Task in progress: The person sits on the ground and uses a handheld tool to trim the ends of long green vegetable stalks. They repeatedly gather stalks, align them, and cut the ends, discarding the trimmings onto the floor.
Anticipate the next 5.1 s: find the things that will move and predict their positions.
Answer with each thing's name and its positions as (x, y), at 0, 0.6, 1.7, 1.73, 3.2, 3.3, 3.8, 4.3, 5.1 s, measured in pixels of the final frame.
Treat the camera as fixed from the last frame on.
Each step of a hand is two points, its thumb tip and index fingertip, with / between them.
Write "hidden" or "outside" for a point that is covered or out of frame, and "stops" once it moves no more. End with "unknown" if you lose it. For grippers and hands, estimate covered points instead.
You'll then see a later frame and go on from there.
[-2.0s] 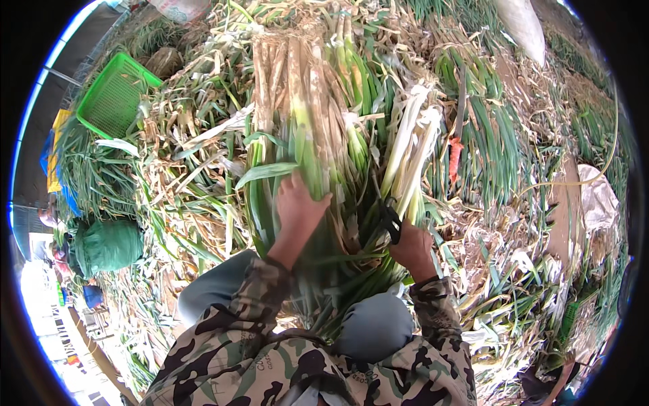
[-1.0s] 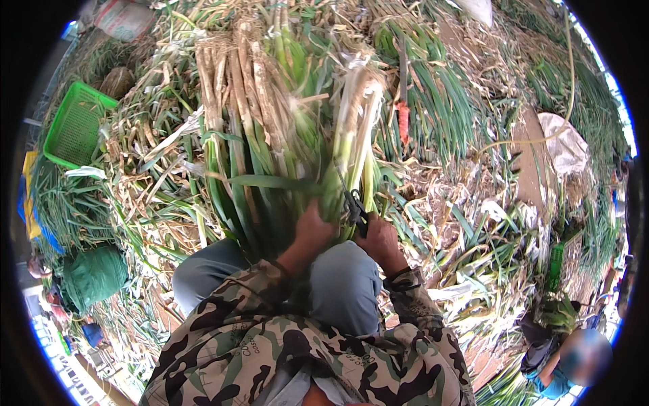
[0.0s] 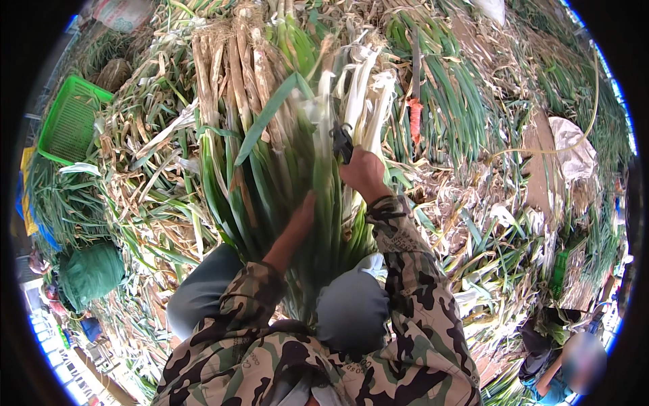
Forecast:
black air blow gun: (342, 142) (340, 135) (368, 209) (371, 211) (342, 165) (341, 164) (332, 130) (336, 141) (368, 196)
bunch of green onions: (322, 167) (325, 164) (332, 166) (332, 167) (308, 164) (301, 168) (310, 167) (314, 166) (339, 179)
left hand: (310, 194)/(317, 193) (319, 202)/(308, 190) (335, 185)/(325, 177) (333, 187)/(324, 179) (316, 186)/(308, 180) (310, 194)/(307, 188) (319, 205)/(316, 203) (320, 201)/(318, 199) (346, 202)/(329, 194)
right hand: (346, 164)/(355, 158) (344, 153)/(353, 148) (369, 234)/(378, 224) (371, 236)/(380, 225) (353, 187)/(360, 176) (352, 187)/(360, 177) (341, 155)/(349, 147) (343, 159)/(352, 149) (376, 221)/(379, 207)

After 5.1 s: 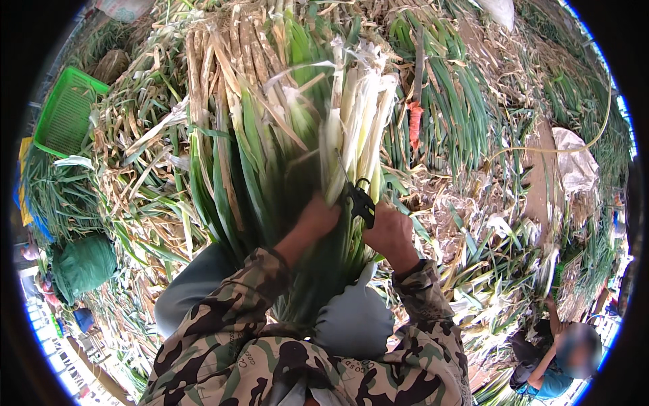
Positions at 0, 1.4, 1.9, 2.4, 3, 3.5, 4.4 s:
black air blow gun: (361, 202) (348, 160) (366, 168) (346, 185) (342, 186) (350, 194) (397, 235)
bunch of green onions: (332, 183) (331, 182) (321, 165) (321, 165) (321, 165) (321, 165) hidden
bunch of green onions: hidden (281, 129) (281, 129) (282, 110) (283, 115) (269, 128) (311, 251)
left hand: (338, 206)/(321, 196) (343, 214)/(327, 192) (313, 164)/(294, 149) (319, 126)/(282, 124) (304, 144)/(275, 129) (292, 152)/(258, 128) (325, 205)/(315, 189)
right hand: (368, 228)/(371, 213) (362, 180)/(369, 170) (369, 191)/(383, 182) (341, 199)/(360, 188) (338, 199)/(356, 189) (343, 208)/(359, 196) (380, 249)/(400, 241)

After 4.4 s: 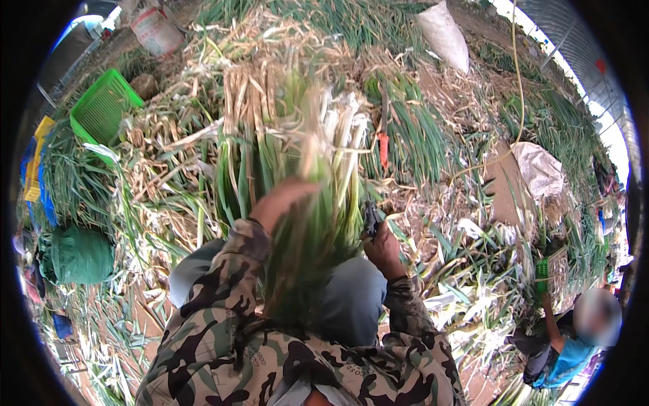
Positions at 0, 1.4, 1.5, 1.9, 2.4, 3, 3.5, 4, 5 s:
black air blow gun: (370, 219) (326, 168) (326, 161) (346, 207) (358, 234) (341, 200) (344, 158) (345, 189) (337, 186)
bunch of green onions: (309, 183) (307, 197) (306, 195) (308, 190) (319, 200) (313, 200) (315, 194) (319, 195) (311, 184)
left hand: (314, 183)/(306, 183) (323, 228)/(320, 224) (322, 228)/(319, 223) (329, 210)/(315, 205) (323, 227)/(321, 226) (321, 225)/(314, 226) (323, 227)/(319, 228) (323, 227)/(319, 226) (325, 216)/(302, 195)
right hand: (358, 232)/(373, 225) (329, 181)/(339, 177) (327, 178)/(337, 174) (346, 219)/(355, 210) (350, 249)/(362, 242) (341, 213)/(353, 208) (336, 172)/(348, 172) (341, 203)/(352, 200) (344, 196)/(353, 190)

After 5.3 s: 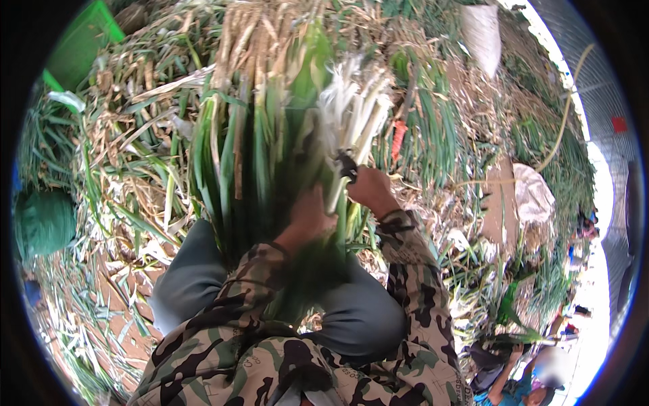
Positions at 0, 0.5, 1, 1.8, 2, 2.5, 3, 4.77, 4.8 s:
black air blow gun: (346, 166) (376, 193) (356, 207) (357, 188) (372, 185) (375, 186) (370, 170) (348, 208) (344, 217)
bunch of green onions: (272, 122) (272, 122) (269, 126) (306, 152) (322, 161) (310, 164) (303, 160) (293, 186) (293, 187)
left hand: (336, 219)/(317, 186) (322, 204)/(309, 177) (285, 153)/(255, 137) (302, 186)/(289, 163) (305, 198)/(294, 177) (304, 200)/(292, 184) (296, 190)/(297, 184) (277, 211)/(289, 201) (277, 212)/(288, 201)
right hand: (353, 188)/(361, 181) (369, 210)/(385, 198) (354, 227)/(379, 212) (354, 206)/(377, 193) (360, 205)/(382, 190) (366, 208)/(386, 196) (358, 192)/(382, 182) (343, 227)/(354, 217) (342, 233)/(354, 223)

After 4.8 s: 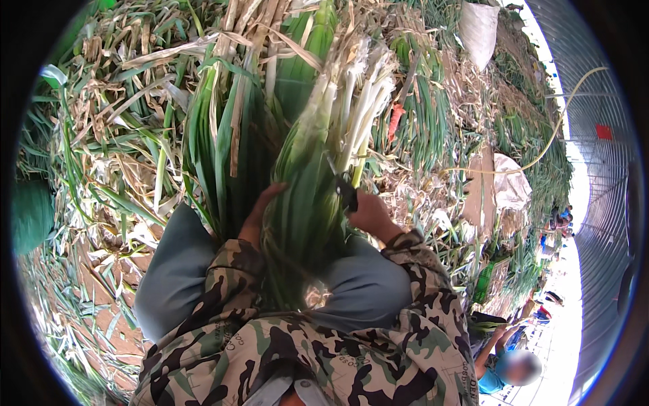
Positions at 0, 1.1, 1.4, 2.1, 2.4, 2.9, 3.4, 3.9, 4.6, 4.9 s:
black air blow gun: (346, 193) (342, 120) (339, 118) (343, 120) (346, 102) (343, 124) (347, 178) (345, 161) (337, 100) (333, 154)
bunch of green onions: (306, 162) (306, 151) (306, 150) (309, 150) (310, 151) (309, 147) (317, 154) (316, 154) (307, 159) (303, 156)
left hand: (285, 188)/(294, 177) (276, 187)/(288, 181) (277, 186)/(290, 181) (276, 188)/(290, 185) (277, 188)/(291, 186) (282, 189)/(290, 186) (313, 188)/(311, 178) (295, 174)/(299, 182) (294, 181)/(300, 188) (300, 180)/(295, 174)
right hand: (345, 209)/(355, 199) (342, 133)/(350, 130) (341, 133)/(350, 129) (345, 133)/(352, 131) (346, 114)/(353, 113) (337, 145)/(348, 141) (348, 196)/(357, 189) (342, 179)/(353, 172) (334, 118)/(344, 117) (333, 172)/(343, 165)

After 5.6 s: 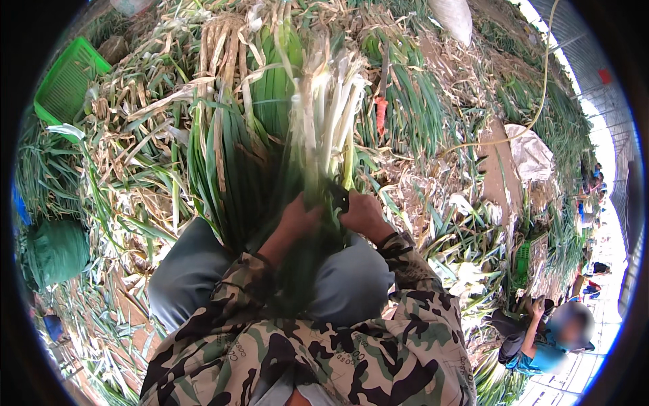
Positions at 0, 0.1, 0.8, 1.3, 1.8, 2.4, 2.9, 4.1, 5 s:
black air blow gun: (338, 199) (337, 209) (335, 186) (316, 140) (314, 134) (340, 205) (338, 186) (330, 157) (326, 163)
bunch of green onions: (308, 178) (311, 178) (306, 174) (305, 174) (302, 174) (304, 163) (314, 167) (304, 136) (304, 136)
bunch of green onions: (217, 140) (217, 140) (217, 140) (217, 140) (217, 140) (217, 140) (217, 140) (232, 126) (253, 120)
left hand: (322, 205)/(313, 196) (317, 200)/(318, 199) (310, 197)/(315, 205) (316, 204)/(315, 209) (314, 206)/(315, 206) (299, 197)/(288, 177) (310, 204)/(307, 190) (255, 147)/(224, 138) (275, 142)/(245, 121)
right hand: (340, 215)/(349, 204) (342, 220)/(350, 209) (337, 201)/(346, 193) (319, 156)/(329, 149) (316, 150)/(326, 147) (344, 219)/(354, 209) (343, 196)/(353, 187) (322, 170)/(337, 166) (321, 174)/(335, 169)

